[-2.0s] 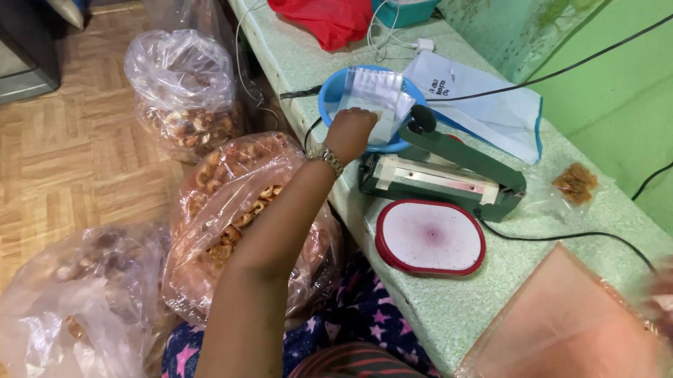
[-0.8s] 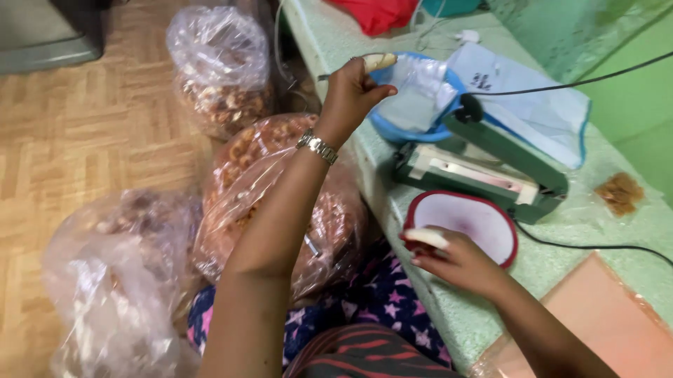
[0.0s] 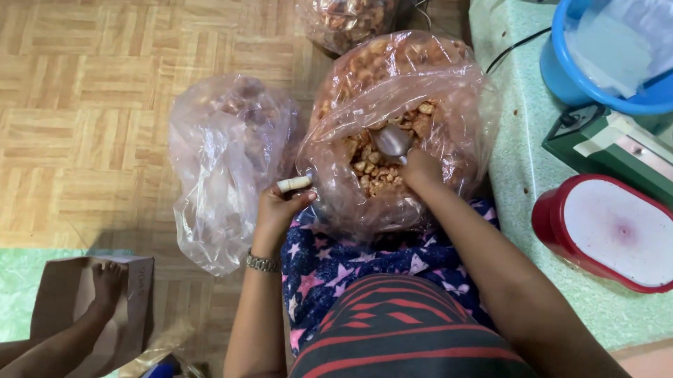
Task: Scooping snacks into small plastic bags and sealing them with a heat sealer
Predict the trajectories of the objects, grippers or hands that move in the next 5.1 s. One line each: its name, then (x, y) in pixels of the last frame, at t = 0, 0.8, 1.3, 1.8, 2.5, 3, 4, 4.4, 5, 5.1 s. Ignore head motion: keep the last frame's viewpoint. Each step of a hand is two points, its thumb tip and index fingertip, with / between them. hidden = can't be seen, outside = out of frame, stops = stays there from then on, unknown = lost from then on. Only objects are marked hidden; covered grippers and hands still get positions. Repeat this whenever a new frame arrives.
small clear plastic bag: (313, 187) (311, 188) (305, 185) (301, 182) (330, 162) (383, 157) (390, 157) (386, 147) (380, 153) (385, 153)
metal scoop: (392, 142) (363, 150) (366, 172) (360, 174) (389, 147) (439, 164) (427, 164) (447, 161) (414, 174) (414, 174)
left hand: (320, 197)/(310, 182) (311, 200)/(304, 182) (305, 199)/(296, 179) (296, 190)/(286, 172) (325, 169)/(320, 165) (386, 155)/(380, 152) (389, 151)/(382, 148) (377, 141)/(371, 136) (383, 148)/(380, 131) (394, 154)/(390, 127)
right hand: (404, 173)/(412, 170) (394, 163)/(396, 159) (395, 178)/(395, 174) (382, 193)/(380, 185) (396, 180)/(402, 162) (449, 197)/(457, 172) (451, 168)/(453, 168) (464, 154)/(466, 152) (394, 174)/(404, 125) (391, 166)/(400, 120)

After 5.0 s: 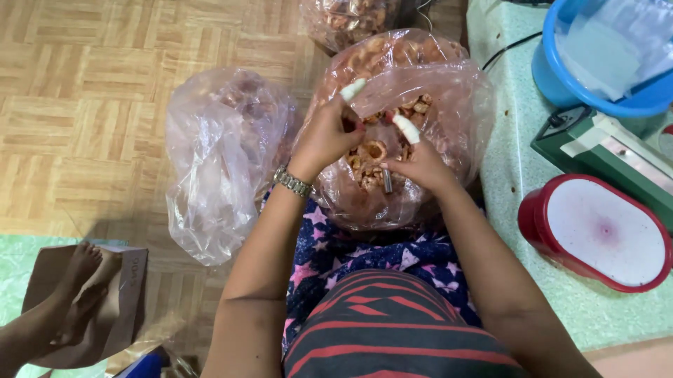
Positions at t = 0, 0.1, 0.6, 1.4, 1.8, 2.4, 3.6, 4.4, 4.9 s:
small clear plastic bag: (368, 145) (373, 146) (388, 150) (383, 166) (376, 180) (300, 177) (312, 174) (351, 180) (329, 184)
curled fried snack piece: hidden hidden hidden hidden hidden hidden (397, 139) (368, 169) hidden
left hand: (371, 140)/(368, 123) (381, 146)/(378, 119) (396, 146)/(389, 105) (338, 130)/(380, 130) (358, 185)/(375, 176) (282, 181)/(295, 170) (296, 179)/(294, 167) (337, 187)/(332, 169) (317, 191)/(316, 176)
right hand: (383, 168)/(394, 120) (380, 159)/(390, 114) (400, 125)/(421, 90) (408, 132)/(432, 80) (446, 169)/(438, 114) (403, 153)/(401, 134) (403, 144)/(432, 118) (367, 182)/(388, 139) (373, 173)/(366, 148)

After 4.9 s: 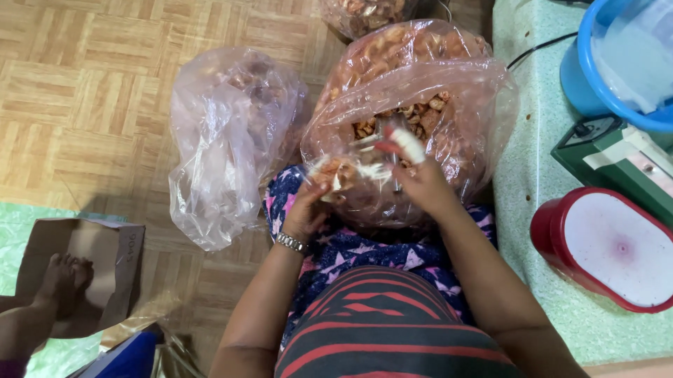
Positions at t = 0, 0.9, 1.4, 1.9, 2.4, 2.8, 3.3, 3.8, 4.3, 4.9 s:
small clear plastic bag: (342, 175) (322, 168) (361, 166) (332, 173) (326, 178) (336, 169) (356, 172) (374, 174) (464, 169) (633, 258)
long fried snack piece: hidden hidden hidden hidden hidden (428, 152) (362, 180) hidden hidden hidden
left hand: (329, 182)/(328, 165) (308, 183)/(306, 168) (339, 176)/(337, 144) (305, 181)/(319, 172) (303, 188)/(310, 180) (314, 181)/(313, 167) (327, 180)/(322, 160) (345, 181)/(345, 161) (445, 172)/(440, 146) (579, 276)/(660, 224)
right hand: (391, 168)/(385, 141) (379, 150)/(386, 146) (396, 186)/(399, 144) (411, 153)/(409, 112) (377, 167)/(378, 160) (457, 155)/(478, 127) (386, 182)/(396, 149) (408, 185)/(415, 135) (507, 201)/(518, 168) outside

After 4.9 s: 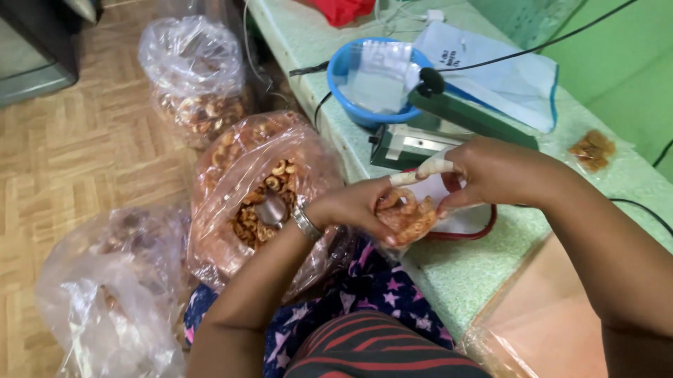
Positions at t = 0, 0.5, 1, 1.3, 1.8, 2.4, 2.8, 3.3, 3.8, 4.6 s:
small clear plastic bag: (408, 213) (446, 173) (447, 176) (448, 181) (417, 172) (416, 164) (449, 176) (441, 167) stops
left hand: (387, 244)/(416, 182) (449, 213)/(444, 142) (468, 151)/(470, 130) (463, 144)/(471, 124) (373, 126)/(357, 102) (374, 129)/(374, 102) (393, 119)/(409, 114) (414, 113)/(434, 102) (459, 67)/(436, 85) (454, 49)/(439, 88)
right hand: (450, 209)/(438, 185) (482, 174)/(499, 135) (471, 154)/(489, 126) (476, 156)/(495, 121) (428, 115)/(415, 97) (411, 99)/(408, 100) (461, 117)/(452, 117) (458, 116)/(444, 115) (452, 107)/(459, 116) (446, 108)/(452, 116)

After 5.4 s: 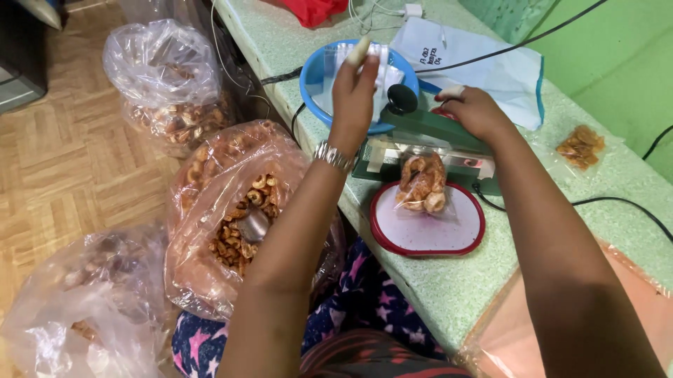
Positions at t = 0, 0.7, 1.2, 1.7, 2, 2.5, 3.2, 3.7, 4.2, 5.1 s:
small clear plastic bag: (424, 183) (415, 182) (514, 206) hidden hidden hidden hidden hidden hidden hidden
small clear plastic bag: hidden hidden hidden hidden (362, 100) (367, 101) (239, 187) (165, 301) (177, 313) (131, 323)
metal scoop: (252, 224) (252, 224) (252, 224) (252, 224) (252, 224) (252, 224) (252, 224) (242, 225) (245, 221) (232, 257)
left hand: (374, 60)/(366, 39) (413, 177)/(394, 169) (412, 191)/(408, 190) (366, 157)/(365, 162) (347, 112)/(355, 106) (356, 109)/(364, 93) (232, 196)/(213, 177) (164, 310)/(144, 292) (173, 325)/(155, 305) (124, 333)/(102, 317)
right hand: (447, 107)/(439, 102) (421, 192)/(432, 167) (522, 213)/(518, 219) (640, 240)/(622, 237) (596, 235)/(593, 221) (566, 230)/(557, 217) (297, 292)/(293, 278) (254, 260)/(264, 248) (260, 215)/(264, 218) (256, 256)/(261, 253)

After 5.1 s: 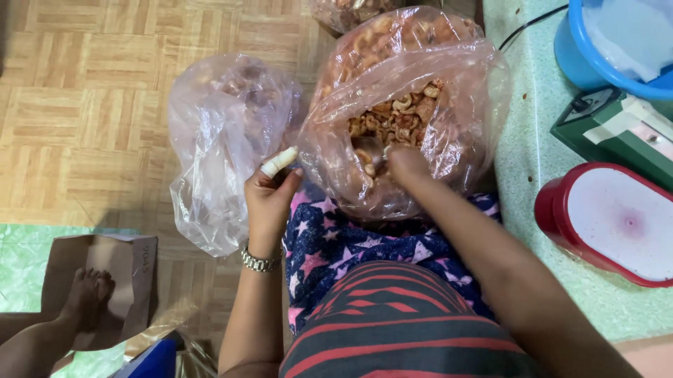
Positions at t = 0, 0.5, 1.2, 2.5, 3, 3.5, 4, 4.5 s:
small clear plastic bag: (308, 168) (312, 169) (369, 149) (381, 142) (394, 140) (373, 139) (392, 135) (378, 142)
metal scoop: (368, 155) (358, 156) (399, 130) (404, 131) (413, 136) (388, 153) (394, 157) (394, 157)
left hand: (302, 173)/(292, 150) (305, 179)/(295, 153) (363, 145)/(362, 134) (374, 142)/(374, 121) (386, 138)/(381, 128) (368, 130)/(358, 136) (389, 125)/(408, 111) (372, 171)/(372, 141)
right hand: (392, 167)/(397, 166) (365, 172)/(373, 172) (405, 160)/(411, 154) (434, 141)/(442, 130) (434, 126)/(439, 127) (408, 173)/(417, 164) (403, 140)/(419, 82) (419, 105)/(431, 70)

